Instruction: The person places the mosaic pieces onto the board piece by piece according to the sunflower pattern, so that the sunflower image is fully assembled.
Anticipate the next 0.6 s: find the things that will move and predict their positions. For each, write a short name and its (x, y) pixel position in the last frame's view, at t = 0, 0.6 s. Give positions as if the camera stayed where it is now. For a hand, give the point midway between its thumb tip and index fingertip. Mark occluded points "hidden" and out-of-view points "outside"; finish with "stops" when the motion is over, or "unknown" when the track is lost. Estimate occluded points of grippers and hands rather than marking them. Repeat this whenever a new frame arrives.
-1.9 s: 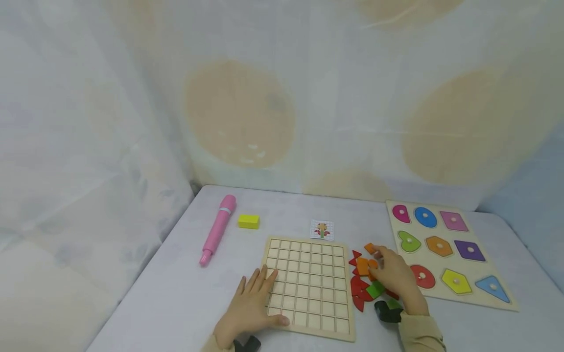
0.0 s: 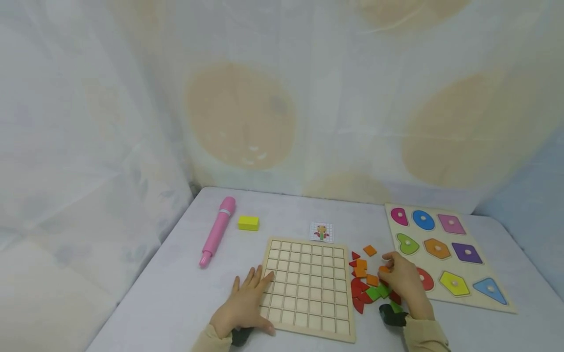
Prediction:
orange round mosaic piece: (384, 270) (367, 258)
right hand: (382, 266) (365, 254)

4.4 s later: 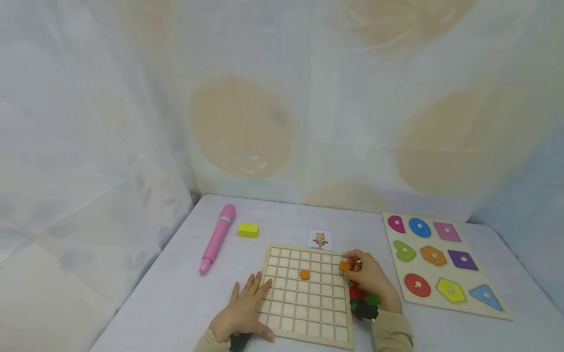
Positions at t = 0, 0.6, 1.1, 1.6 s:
orange square mosaic piece: (345, 266) (323, 258) (306, 260) (304, 264)
right hand: (343, 265) (323, 257) (306, 259) (306, 260)

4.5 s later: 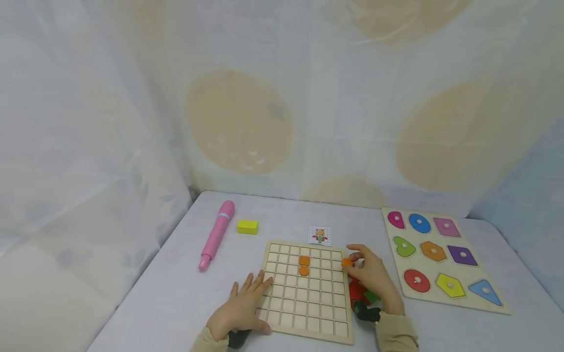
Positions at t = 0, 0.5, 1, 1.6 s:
orange square mosaic piece: (347, 262) (311, 271) (305, 282) (302, 282)
right hand: (346, 256) (312, 266) (303, 273) (302, 274)

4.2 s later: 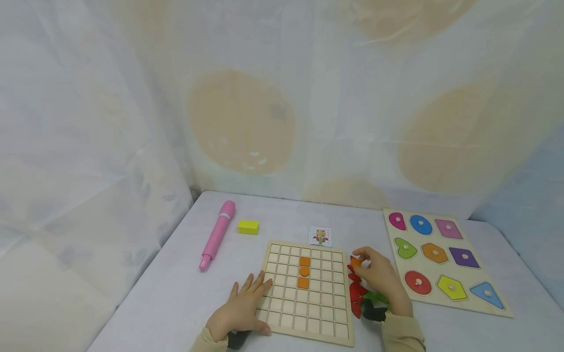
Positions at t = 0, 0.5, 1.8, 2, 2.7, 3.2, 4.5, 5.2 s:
orange square mosaic piece: (355, 263) (326, 261) (315, 273) stops
orange square mosaic piece: (368, 255) (368, 255) (368, 255) (368, 255) (368, 254) (368, 254) (349, 248) (315, 252)
right hand: (354, 262) (325, 261) (320, 262) (335, 247) (367, 246) (369, 252) (350, 247) (312, 251)

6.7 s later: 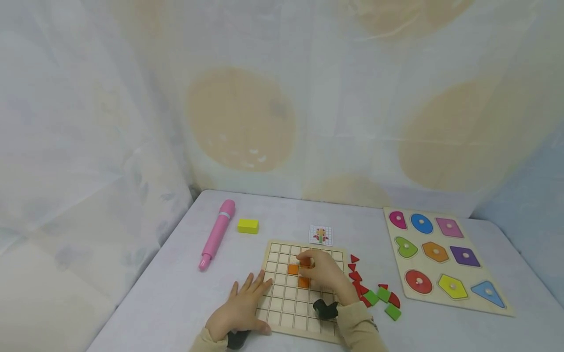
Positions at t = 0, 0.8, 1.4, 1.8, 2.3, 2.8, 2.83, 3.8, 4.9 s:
red triangle mosaic piece: (354, 258) (354, 258) (355, 258) (362, 254) (362, 255) (351, 252) (350, 252) (320, 257) (315, 259)
right hand: (299, 265) (356, 252) (355, 254) (360, 253) (361, 254) (351, 251) (350, 250) (318, 257) (314, 260)

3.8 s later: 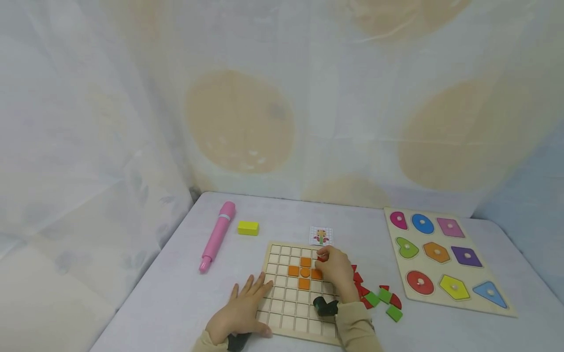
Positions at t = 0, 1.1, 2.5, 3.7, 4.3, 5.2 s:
red triangle mosaic piece: (354, 268) (354, 268) (354, 268) (360, 263) (360, 263) (327, 251)
right hand: (318, 258) (314, 261) (357, 262) (358, 265) (361, 263) (328, 246)

